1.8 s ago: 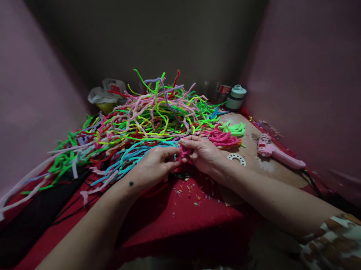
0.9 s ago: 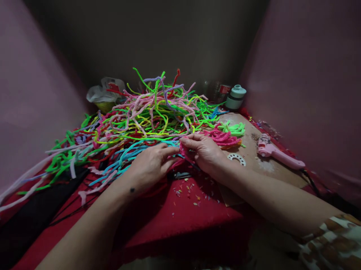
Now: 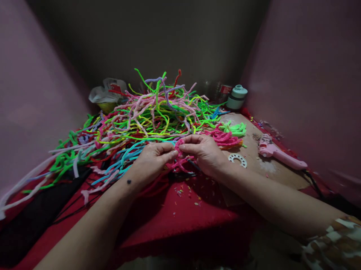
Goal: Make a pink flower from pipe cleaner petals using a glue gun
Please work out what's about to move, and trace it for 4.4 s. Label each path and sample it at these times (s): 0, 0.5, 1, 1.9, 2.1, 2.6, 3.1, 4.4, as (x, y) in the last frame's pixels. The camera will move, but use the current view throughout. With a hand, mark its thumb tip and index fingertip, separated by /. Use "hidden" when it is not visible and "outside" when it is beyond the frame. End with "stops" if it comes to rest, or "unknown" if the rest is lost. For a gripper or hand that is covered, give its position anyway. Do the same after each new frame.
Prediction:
pink pipe cleaner petal: (179, 149) (177, 145) (175, 145) (172, 149) (172, 151) (170, 151) (174, 154) (174, 153)
left hand: (181, 153)/(174, 163) (178, 148)/(174, 158) (180, 150)/(172, 157) (177, 149)/(175, 152) (177, 150)/(175, 153) (180, 149)/(176, 153) (179, 153)/(176, 160) (178, 151)/(178, 148)
right hand: (179, 147)/(181, 145) (178, 148)/(180, 146) (177, 149)/(180, 147) (173, 156)/(179, 164) (174, 156)/(181, 163) (177, 153)/(178, 151) (181, 158)/(182, 159) (171, 163)/(178, 164)

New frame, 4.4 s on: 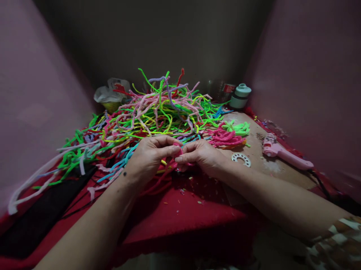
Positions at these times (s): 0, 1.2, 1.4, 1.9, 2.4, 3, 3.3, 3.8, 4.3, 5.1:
pink pipe cleaner petal: (177, 151) (177, 154) (176, 151) (177, 149) (186, 142) (187, 136) (187, 138) (198, 130) (196, 133) (184, 137)
left hand: (181, 149)/(181, 147) (180, 144)/(178, 151) (181, 147)/(178, 153) (179, 143)/(176, 148) (180, 158)/(175, 167) (190, 148)/(190, 149) (195, 152)/(191, 156) (195, 158)/(189, 163) (196, 157)/(190, 163) (178, 142)/(176, 143)
right hand: (175, 161)/(181, 162) (177, 158)/(184, 163) (177, 157)/(183, 162) (177, 153)/(181, 157) (183, 145)/(189, 151) (184, 139)/(184, 138) (184, 141)/(187, 142) (193, 129)/(196, 133) (192, 132)/(195, 135) (183, 141)/(185, 147)

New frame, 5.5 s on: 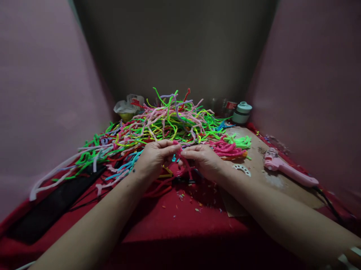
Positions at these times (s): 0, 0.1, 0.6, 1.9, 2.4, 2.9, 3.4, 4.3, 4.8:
pink pipe cleaner petal: (178, 150) (178, 151) (178, 150) (179, 152) (180, 153) (181, 155) (182, 153) (181, 159) (180, 157)
left hand: (181, 146)/(178, 151) (182, 147)/(178, 152) (181, 146)/(180, 152) (180, 154)/(179, 150) (182, 155)/(180, 153) (181, 159)/(183, 155) (185, 152)/(184, 153) (183, 151)/(182, 153) (183, 149)/(180, 156)
right hand: (181, 154)/(181, 159) (181, 155)/(182, 161) (180, 155)/(183, 163) (182, 155)/(183, 159) (182, 158)/(183, 161) (181, 164)/(184, 162) (182, 160)/(185, 162) (179, 161)/(186, 168) (179, 162)/(185, 169)

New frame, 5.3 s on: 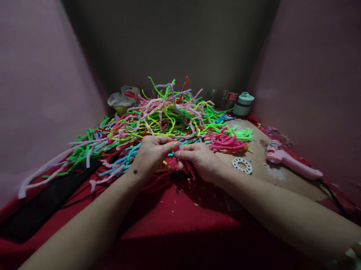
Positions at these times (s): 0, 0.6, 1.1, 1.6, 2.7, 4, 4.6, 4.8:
pink pipe cleaner petal: (179, 152) (176, 151) (177, 143) (180, 142) (178, 150) (177, 152) (183, 142) (185, 143)
left hand: (180, 144)/(178, 151) (179, 139)/(177, 147) (182, 145)/(180, 149) (174, 140)/(174, 140) (181, 140)/(179, 148) (180, 143)/(177, 149) (181, 145)/(175, 153) (179, 150)/(176, 157)
right hand: (176, 156)/(180, 165) (179, 158)/(178, 161) (178, 151)/(179, 157) (182, 149)/(183, 157) (181, 154)/(181, 158) (179, 160)/(184, 163) (181, 146)/(184, 150) (180, 145)/(184, 149)

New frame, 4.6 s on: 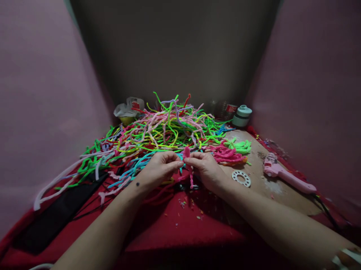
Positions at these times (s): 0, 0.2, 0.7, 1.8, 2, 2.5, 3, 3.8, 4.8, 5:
pink pipe cleaner petal: (187, 157) (189, 158) (193, 150) (192, 157) (190, 156) (192, 157) (188, 155) (196, 154) (190, 153) (188, 147)
left hand: (186, 160)/(179, 167) (184, 164)/(180, 170) (188, 156)/(185, 159) (184, 165)/(189, 165) (184, 159)/(184, 165) (184, 165)/(183, 170) (177, 151)/(182, 162) (184, 166)/(185, 163) (188, 162)/(188, 170) (182, 157)/(182, 163)
right hand: (185, 161)/(188, 165) (184, 160)/(188, 164) (189, 154)/(192, 155) (187, 159)/(190, 163) (186, 158)/(189, 163) (186, 160)/(191, 165) (186, 157)/(188, 161) (189, 158)/(197, 162) (192, 146)/(191, 156) (197, 143)/(190, 149)

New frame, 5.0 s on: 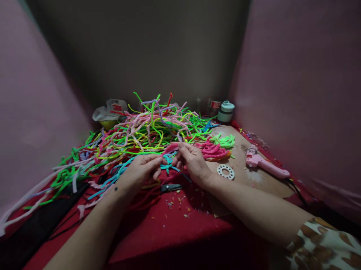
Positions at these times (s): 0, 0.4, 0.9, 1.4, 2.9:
pink pipe cleaner petal: (170, 149) (167, 143) (203, 143) (214, 147) (217, 167)
left hand: (165, 158)/(166, 165) (166, 155)/(164, 161) (202, 146)/(198, 151) (212, 152)/(209, 154) (208, 156)/(205, 153)
right hand: (179, 143)/(174, 150) (158, 181)/(162, 188) (147, 213)/(156, 211) (143, 220)/(159, 214) (141, 227)/(157, 221)

